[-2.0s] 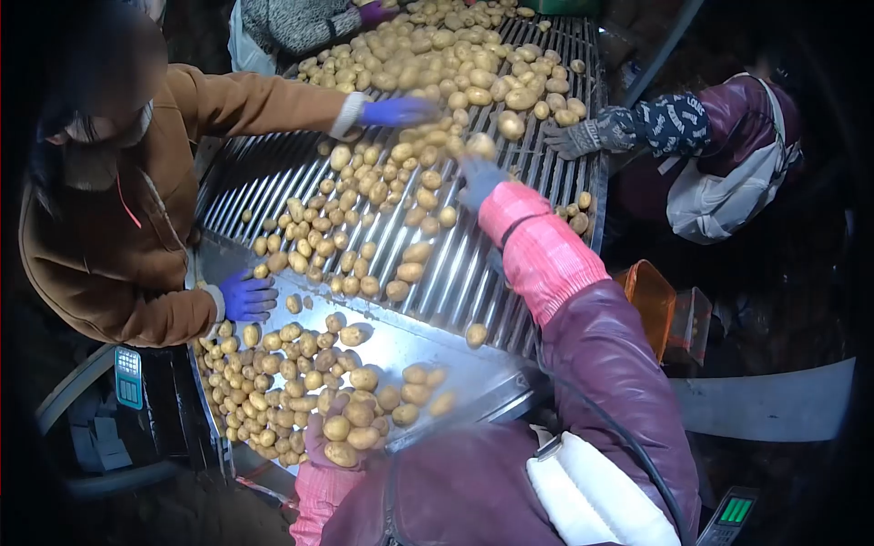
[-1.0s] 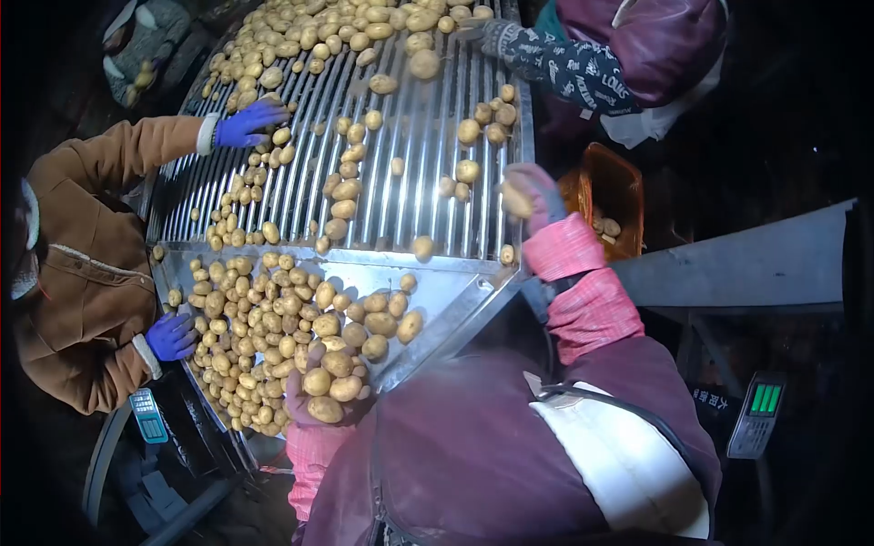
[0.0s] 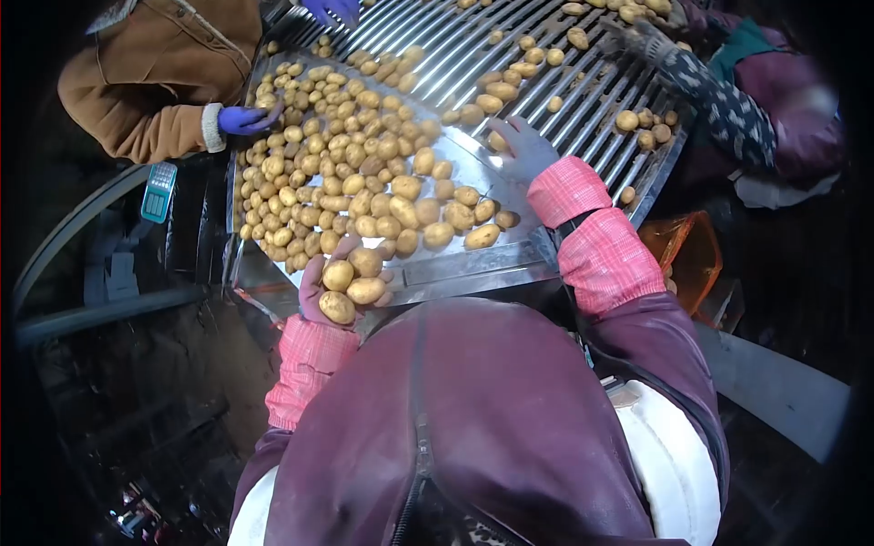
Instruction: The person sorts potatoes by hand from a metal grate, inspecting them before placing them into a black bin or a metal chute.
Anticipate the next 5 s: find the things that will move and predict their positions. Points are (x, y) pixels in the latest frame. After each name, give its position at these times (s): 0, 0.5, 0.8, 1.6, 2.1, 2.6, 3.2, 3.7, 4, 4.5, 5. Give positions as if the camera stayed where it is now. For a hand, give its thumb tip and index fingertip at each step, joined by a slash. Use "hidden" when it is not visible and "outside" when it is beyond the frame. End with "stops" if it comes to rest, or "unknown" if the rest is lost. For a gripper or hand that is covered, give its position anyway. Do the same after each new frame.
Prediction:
handful of potatoes: (350, 283) (334, 292) (326, 294) (347, 288) (343, 276) (345, 265) (348, 256) (354, 259) (354, 252) (355, 261) (430, 304)
pair of yellow potatoes: hidden hidden hidden hidden hidden hidden hidden hidden hidden (563, 148) (544, 306)
left hand: (311, 256)/(354, 236) (298, 268)/(336, 247) (293, 273)/(329, 251) (323, 256)/(354, 243) (306, 251)/(345, 235) (309, 240)/(347, 224) (314, 230)/(351, 219) (318, 231)/(351, 224) (320, 222)/(357, 217) (325, 221)/(371, 216) (419, 259)/(459, 272)
right hand: (506, 159)/(494, 126) (456, 226)/(440, 199) (420, 200)/(410, 184) (326, 261)/(334, 230) (409, 171)/(405, 137) (487, 115)/(471, 96) (554, 63)/(545, 46) (566, 40)/(565, 22) (551, 43)/(548, 30) (584, 142)/(559, 116) (573, 296)/(552, 268)

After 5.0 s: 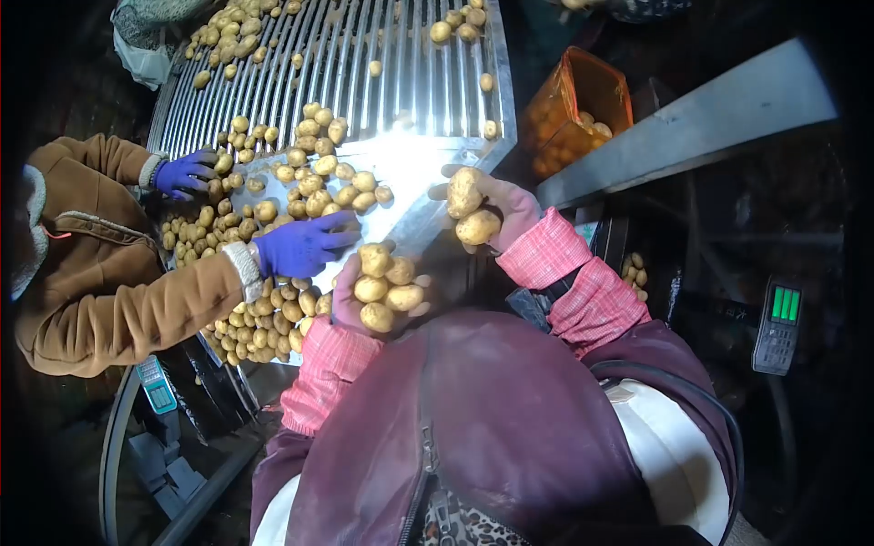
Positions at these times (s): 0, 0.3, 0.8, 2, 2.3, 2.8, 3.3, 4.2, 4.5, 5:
handful of potatoes: (386, 285) (469, 290) (604, 293) hidden hidden hidden hidden hidden hidden hidden
pair of yellow potatoes: (470, 206) (552, 245) (639, 299) hidden hidden hidden hidden hidden hidden hidden
left hand: (348, 257)/(389, 242) (442, 255)/(479, 253) (609, 254)/(619, 277) (404, 314)/(390, 294) (331, 345)/(296, 333) (307, 310)/(265, 300) (285, 270)/(277, 252) (266, 312)/(278, 294) (274, 310)/(288, 299) (275, 316)/(285, 299)
right hand: (483, 176)/(451, 173) (568, 223)/(537, 212) (648, 291)/(638, 282) (477, 209)/(464, 189) (402, 201)/(395, 186) (399, 199)/(397, 188) (402, 200)/(402, 191) (334, 171)/(321, 144) (304, 226)/(284, 219) (281, 134)/(267, 127)

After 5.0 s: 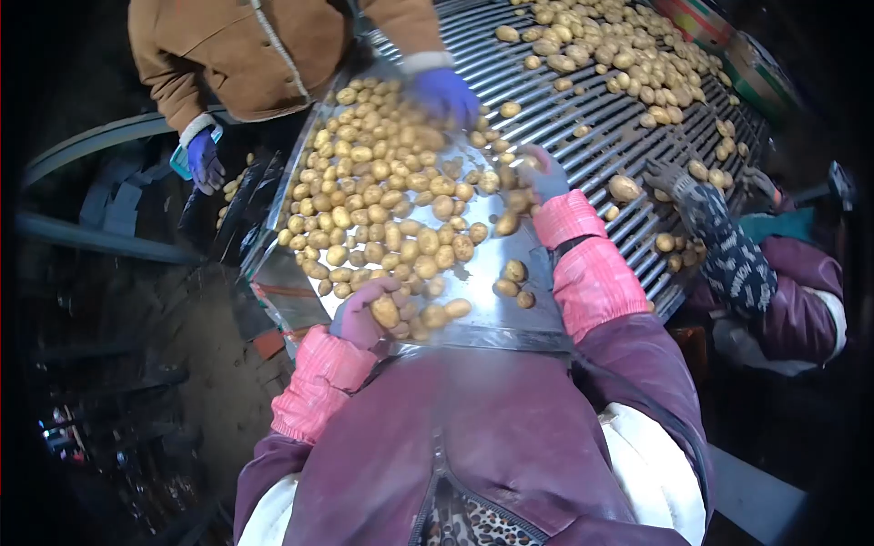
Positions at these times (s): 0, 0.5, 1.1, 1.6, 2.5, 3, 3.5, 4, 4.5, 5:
oval potato: (385, 311) (401, 304) (507, 338) (497, 356) (537, 412) (594, 511) (552, 530) hidden hidden hidden
large round potato: (530, 164) (530, 249) (548, 333) (524, 359) (555, 396) (610, 508) (562, 526) hidden hidden hidden
left hand: (376, 287)/(395, 284) (394, 278)/(417, 278) (532, 355)/(546, 316) (516, 377)/(534, 346) (547, 374)/(559, 367) (512, 374)/(535, 350) (508, 372)/(535, 348) (508, 376)/(538, 350) (498, 363)/(527, 336) (504, 364)/(529, 333)
right hand: (523, 171)/(520, 150) (545, 252)/(533, 226) (551, 347)/(554, 315) (540, 348)/(536, 334) (578, 392)/(560, 382) (621, 511)/(614, 500) (574, 523)/(571, 519) (538, 491)/(540, 488) (551, 484)/(553, 478) (591, 467)/(606, 464)

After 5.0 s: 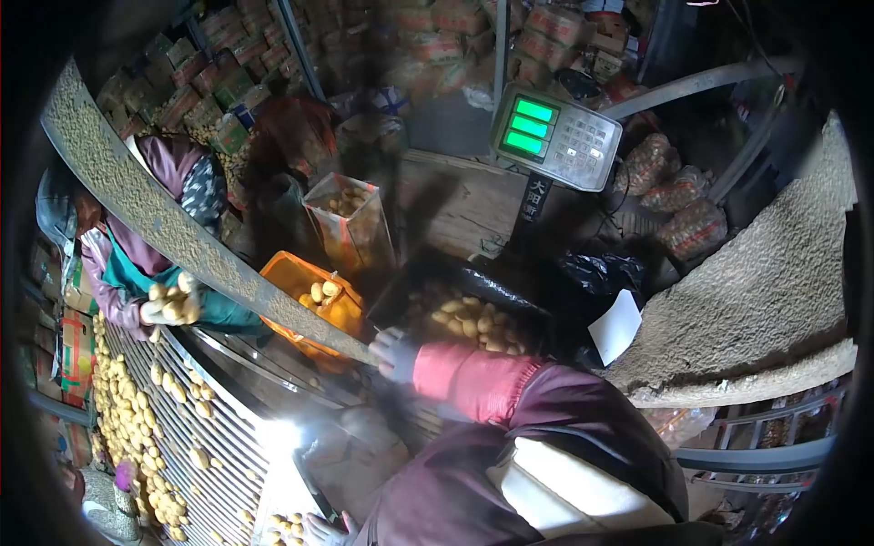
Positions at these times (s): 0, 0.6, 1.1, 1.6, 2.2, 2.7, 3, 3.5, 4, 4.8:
left hand: (341, 513)/(305, 512) (347, 517)/(312, 521) outside outside outside outside outside outside outside outside
right hand: (383, 368)/(373, 351) (296, 491)/(278, 492) (291, 500)/(277, 495) (289, 502)/(279, 498) (290, 500)/(282, 496) (291, 500)/(282, 497) (290, 503)/(281, 499) (293, 525)/(261, 519) outside outside

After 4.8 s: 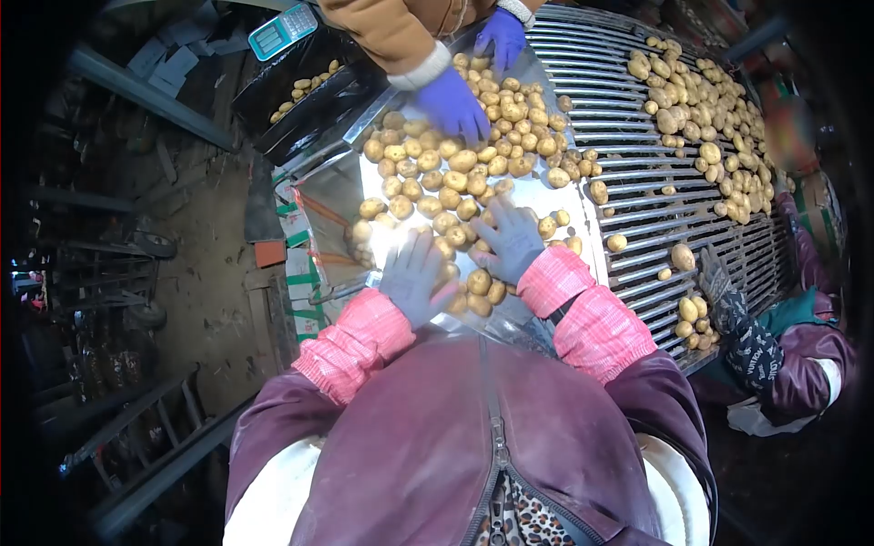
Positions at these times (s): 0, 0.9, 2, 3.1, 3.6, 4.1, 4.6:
oblong tan potato: hidden (500, 181) (408, 266) (457, 290) (478, 305) (478, 317) (505, 333)
pair of oval potatoes: hidden hidden hidden hidden hidden (669, 315) (669, 414)
left hand: (453, 287)/(439, 248) (444, 265)/(435, 232) (383, 235)/(421, 238) (464, 265)/(483, 260) (489, 286)/(505, 276) (495, 298)/(507, 288) (525, 321)/(536, 317)
right hand: (477, 246)/(476, 211) (493, 179)/(485, 168) (500, 255)/(489, 223) (637, 244)/(644, 238) (692, 294)/(705, 291) (674, 305)/(683, 293) (677, 421)/(687, 396)

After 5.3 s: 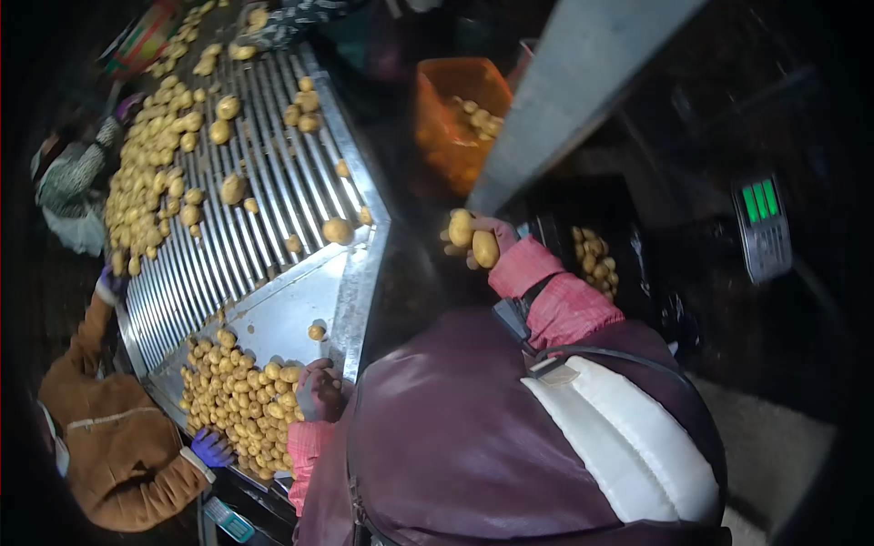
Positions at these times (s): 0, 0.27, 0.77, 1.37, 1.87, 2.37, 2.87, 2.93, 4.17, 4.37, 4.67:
pair of oval potatoes: (472, 238) (561, 240) (630, 270) (596, 273) hidden hidden hidden hidden hidden hidden hidden
round golden potato: (337, 231) (337, 231) (337, 231) (337, 231) (337, 231) (337, 227) (314, 293) (308, 312) hidden hidden hidden
pile of small potatoes: (243, 403) (243, 403) (243, 403) (243, 403) (243, 403) (243, 403) (243, 403) (243, 403) (269, 414) (270, 419) (272, 434)
left hand: (319, 369)/(325, 360) (326, 369)/(330, 362) (330, 373)/(330, 365) (336, 372)/(333, 364) (332, 373)/(331, 370) (306, 391)/(303, 382) (313, 498)/(311, 492) (317, 497)/(315, 496) (347, 486)/(338, 488) (342, 482)/(334, 489) (336, 484)/(332, 491)
right hand: (471, 219)/(455, 214) (567, 224)/(559, 209) (639, 261)/(640, 245) (606, 271)/(602, 271) (583, 231)/(566, 225) (325, 252)/(303, 233) (306, 326)/(273, 320) (303, 340)/(265, 339) (308, 420)/(271, 432) (308, 436)/(277, 447) (312, 469)/(288, 476)

